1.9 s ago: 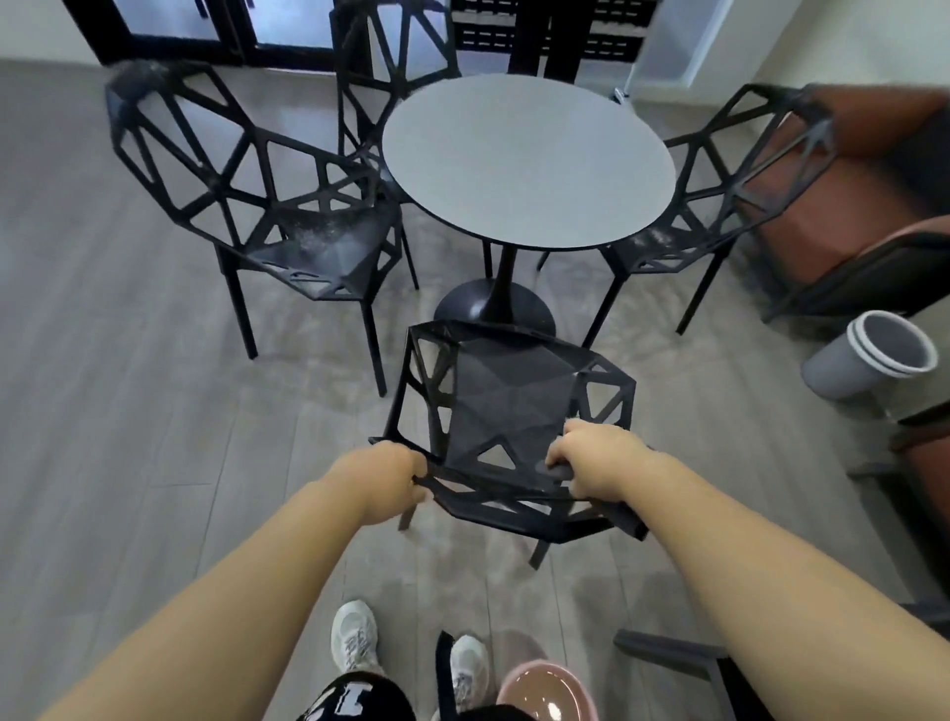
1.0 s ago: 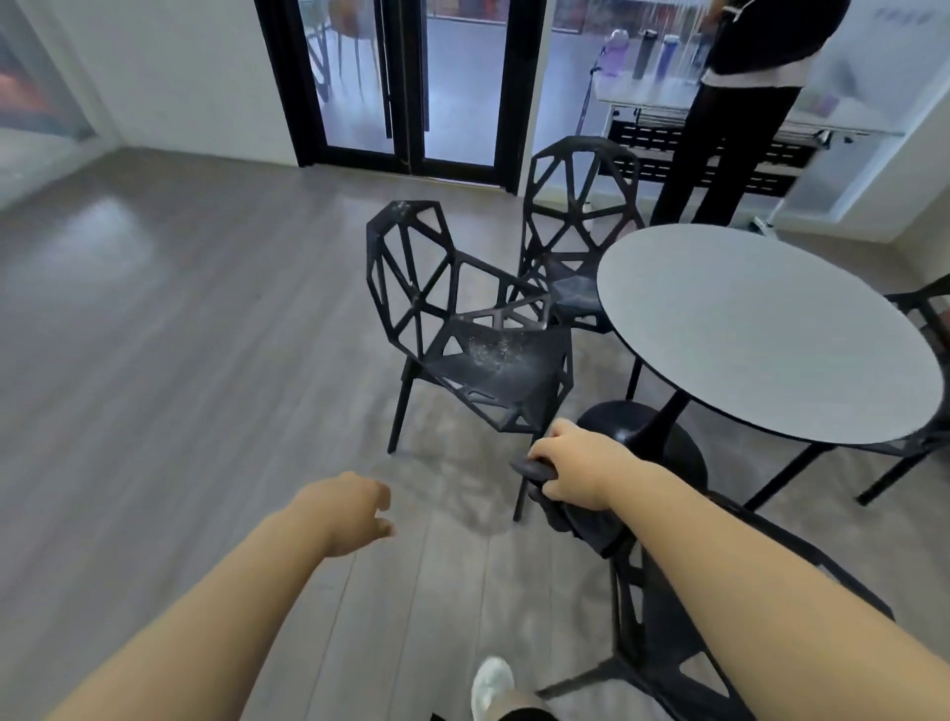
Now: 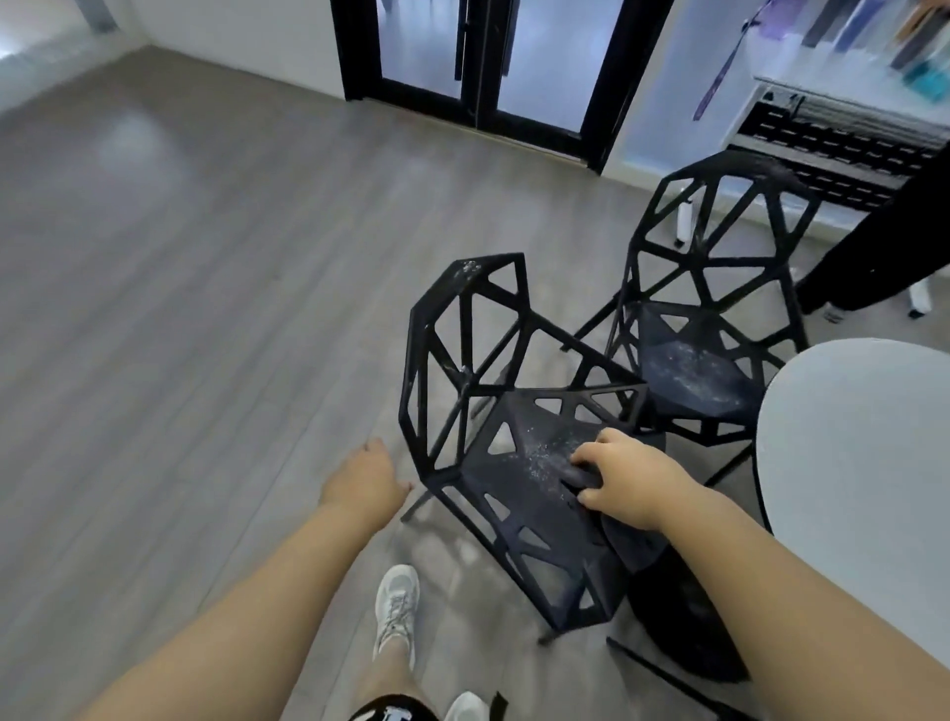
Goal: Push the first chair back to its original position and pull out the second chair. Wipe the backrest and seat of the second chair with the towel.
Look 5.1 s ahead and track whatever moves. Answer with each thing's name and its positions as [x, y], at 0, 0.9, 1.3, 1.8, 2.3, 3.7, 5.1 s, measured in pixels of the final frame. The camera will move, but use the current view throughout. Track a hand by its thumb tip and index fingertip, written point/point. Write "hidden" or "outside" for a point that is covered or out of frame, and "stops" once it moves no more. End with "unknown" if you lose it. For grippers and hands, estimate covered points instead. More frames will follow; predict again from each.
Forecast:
black lattice chair: [512, 446] [491, 439] [450, 431] [453, 412] [445, 379] [430, 345] [428, 343]
dark gray towel: [612, 513] [506, 412] [471, 376] [466, 359] [446, 332] [329, 304] [450, 250]
left hand: [413, 478]/[378, 458] [381, 397]/[395, 382] [326, 339]/[343, 325] [327, 335]/[334, 311] [330, 333]/[321, 328] [327, 333]/[336, 350] [355, 261]/[349, 261]
right hand: [574, 489]/[565, 457] [480, 388]/[480, 372] [445, 356]/[443, 340] [455, 353]/[467, 331] [443, 340]/[453, 312] [315, 312]/[312, 267] [454, 226]/[457, 215]

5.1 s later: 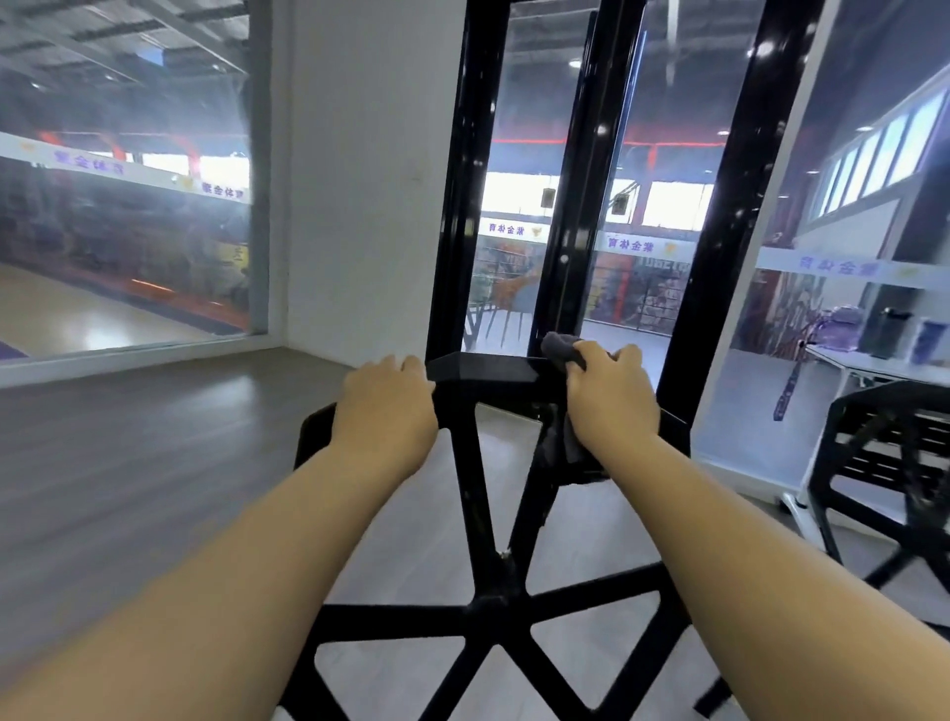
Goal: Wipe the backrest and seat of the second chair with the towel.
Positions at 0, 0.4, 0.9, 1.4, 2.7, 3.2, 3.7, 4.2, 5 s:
black lattice chair: [497, 602] [500, 603] [501, 607] [505, 612] [501, 618] [496, 634] [479, 652] [480, 638] [472, 657]
dark gray towel: [568, 401] [499, 393] [612, 430] [657, 471] [606, 484] [528, 563] [525, 598] [473, 431] [502, 612]
left hand: [421, 369]/[409, 375] [418, 381]/[407, 388] [408, 396]/[400, 397] [405, 390]/[401, 378] [403, 455]/[435, 383] [332, 540]/[386, 452] [307, 573]/[358, 476] [343, 563]/[290, 473] [337, 522]/[306, 493]
right hand: [583, 354]/[582, 349] [492, 347]/[491, 342] [623, 383]/[632, 382] [678, 454]/[689, 449] [611, 461]/[627, 440] [519, 566]/[524, 521] [503, 662]/[510, 601] [460, 429]/[466, 387] [484, 662]/[495, 595]

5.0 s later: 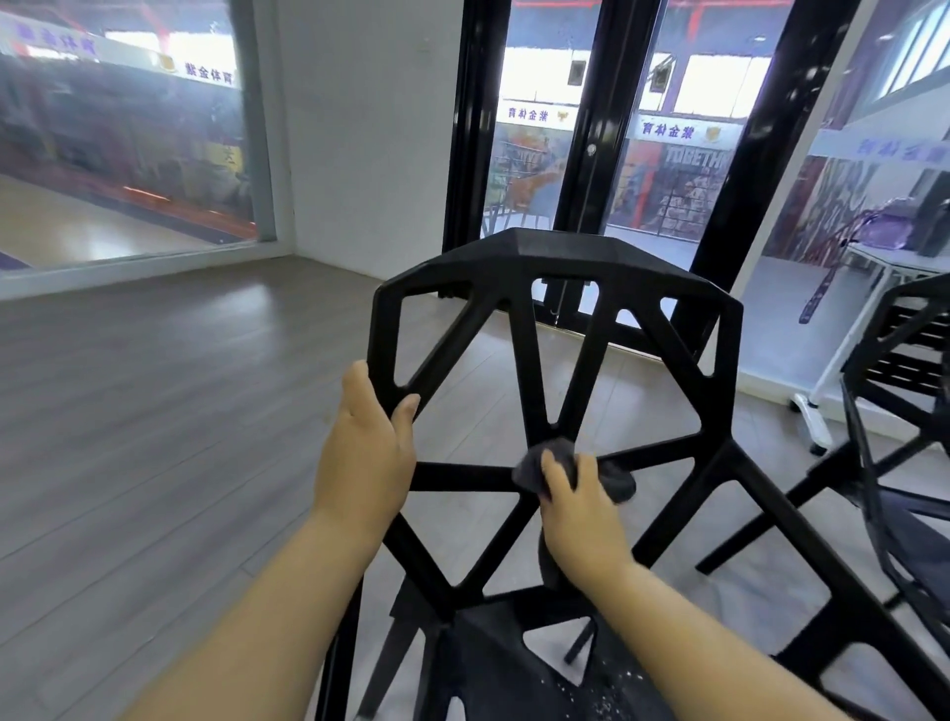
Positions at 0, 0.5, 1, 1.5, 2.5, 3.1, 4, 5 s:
black lattice chair: [542, 505] [539, 491] [533, 493] [521, 496] [532, 523] [564, 524] [562, 504] [562, 507]
dark gray towel: [552, 479] [490, 290] [496, 336] [451, 329] [389, 515] [475, 488] [630, 475] [647, 543]
left hand: [410, 393]/[377, 368] [375, 397]/[386, 393] [363, 402]/[376, 423] [358, 420]/[385, 390] [338, 437]/[372, 428] [393, 450]/[369, 428] [466, 471]/[472, 457] [479, 480]/[469, 490]
right hand: [537, 518]/[545, 465] [485, 260]/[495, 218] [502, 288]/[523, 263] [447, 286]/[463, 249] [383, 523]/[375, 472] [472, 480]/[486, 447] [640, 465]/[636, 435] [659, 513]/[666, 487]

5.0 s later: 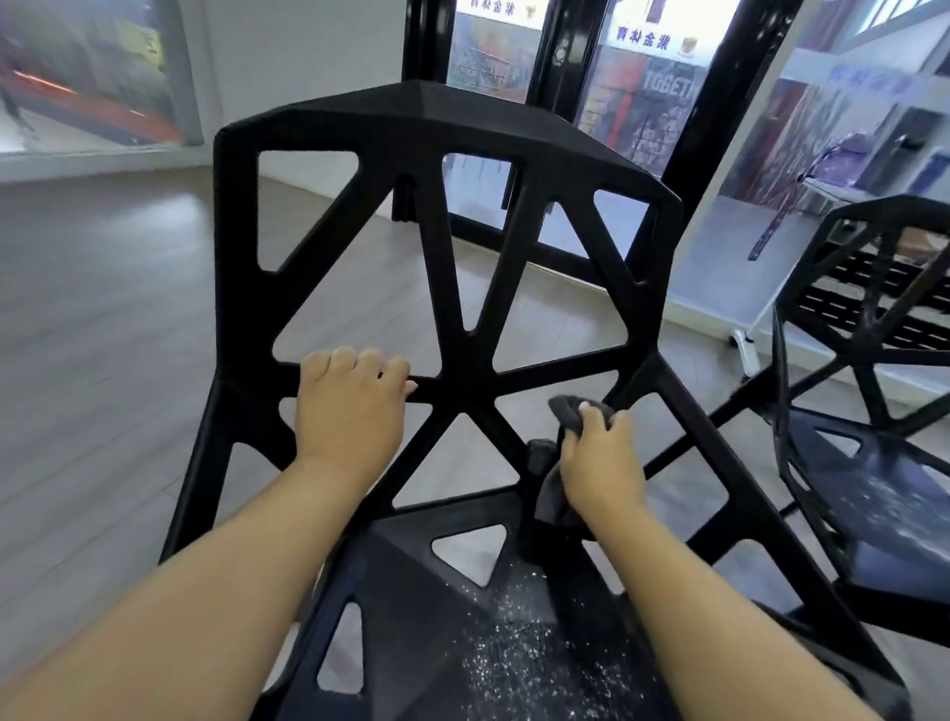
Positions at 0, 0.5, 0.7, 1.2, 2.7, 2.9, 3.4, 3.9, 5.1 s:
black lattice chair: [475, 416] [473, 425] [472, 420] [474, 425] [470, 443] [464, 444] [463, 446] [453, 446] [498, 463]
dark gray towel: [564, 453] [534, 494] [520, 452] [531, 502] [313, 418] [279, 436] [328, 431] [467, 437] [393, 490]
left hand: [388, 388]/[374, 398] [382, 393]/[371, 398] [380, 395]/[374, 403] [388, 379]/[386, 381] [212, 394]/[220, 369] [203, 405]/[220, 367] [200, 402]/[217, 379] [208, 402]/[221, 390] [283, 424]/[292, 379]
right hand: [578, 424]/[588, 399] [549, 478]/[549, 461] [513, 425]/[516, 394] [543, 484]/[536, 466] [299, 412]/[305, 372] [261, 448]/[253, 399] [317, 434]/[327, 396] [469, 433]/[486, 391] [381, 486]/[402, 460]

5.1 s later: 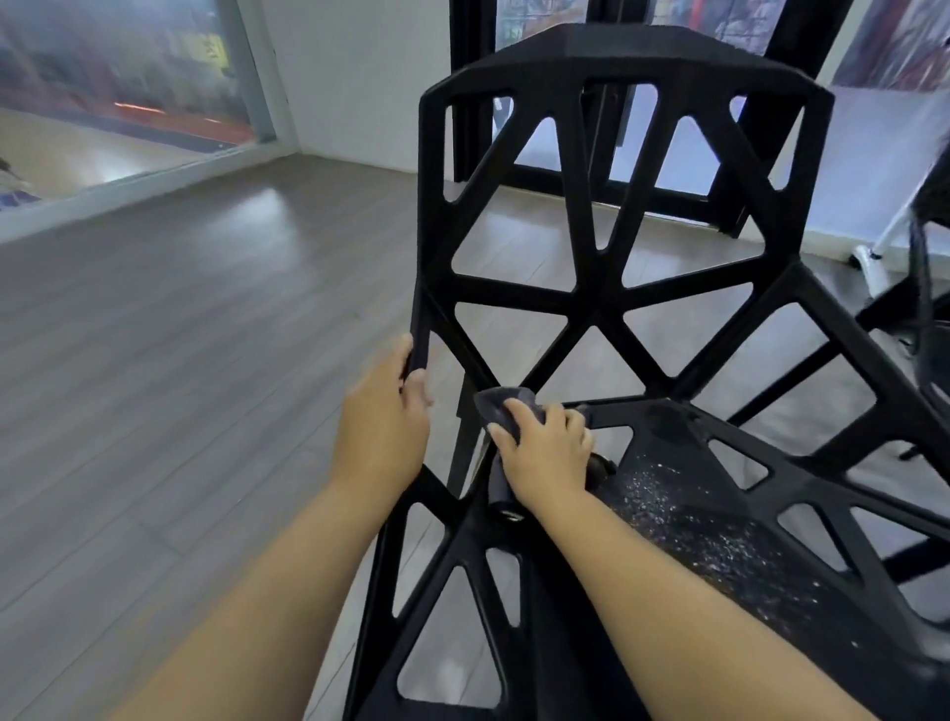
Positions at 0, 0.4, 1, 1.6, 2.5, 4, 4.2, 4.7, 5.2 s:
black lattice chair: [609, 387] [604, 407] [601, 419] [605, 428] [602, 439] [615, 432] [616, 426] [621, 426] [623, 437]
dark gray towel: [505, 424] [471, 528] [477, 456] [473, 457] [427, 456] [480, 543] [469, 504] [491, 559] [430, 617]
left hand: [417, 364]/[417, 327] [408, 384]/[414, 349] [407, 387]/[415, 362] [395, 429]/[401, 397] [381, 449]/[410, 428] [398, 459]/[429, 454] [399, 457]/[429, 455] [395, 464]/[389, 510] [383, 499]/[380, 535]
right hand: [494, 420]/[508, 398] [450, 475]/[457, 456] [486, 438]/[498, 432] [476, 420]/[488, 396] [416, 425]/[423, 369] [457, 513]/[448, 472] [456, 474]/[450, 441] [498, 504]/[506, 515] [414, 606]/[408, 554]

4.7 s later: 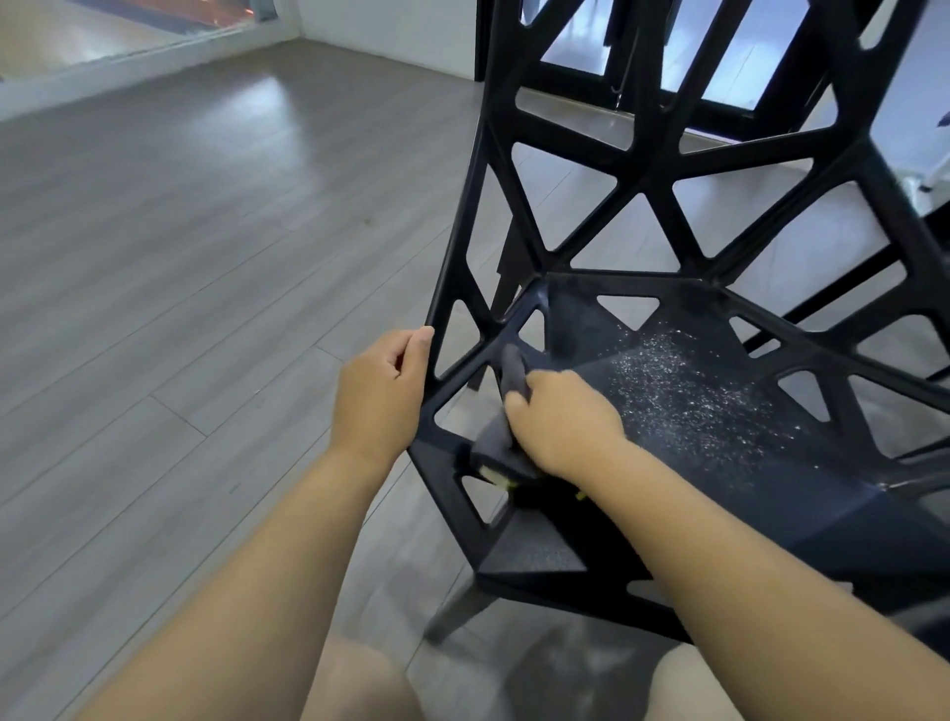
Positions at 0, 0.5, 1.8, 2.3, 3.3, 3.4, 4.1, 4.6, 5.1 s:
black lattice chair: [653, 297] [653, 308] [659, 272] [644, 265] [644, 274] [643, 271] [643, 279] [643, 310] [641, 318]
dark gray towel: [508, 428] [454, 462] [581, 285] [558, 303] [686, 305] [661, 311] [685, 316] [740, 326] [730, 340]
left hand: [423, 325]/[415, 371] [411, 357]/[406, 394] [509, 315]/[512, 301] [509, 315]/[515, 322] [511, 315]/[525, 316] [511, 314]/[524, 316] [513, 312]/[530, 319] [509, 320]/[515, 328] [505, 325]/[516, 331]
right hand: [518, 378]/[524, 392] [440, 450]/[433, 410] [585, 262]/[591, 258] [564, 278]/[552, 280] [705, 283]/[696, 284] [679, 285]/[680, 292] [652, 309]/[672, 307] [730, 329]/[750, 318] [724, 339]/[718, 326]

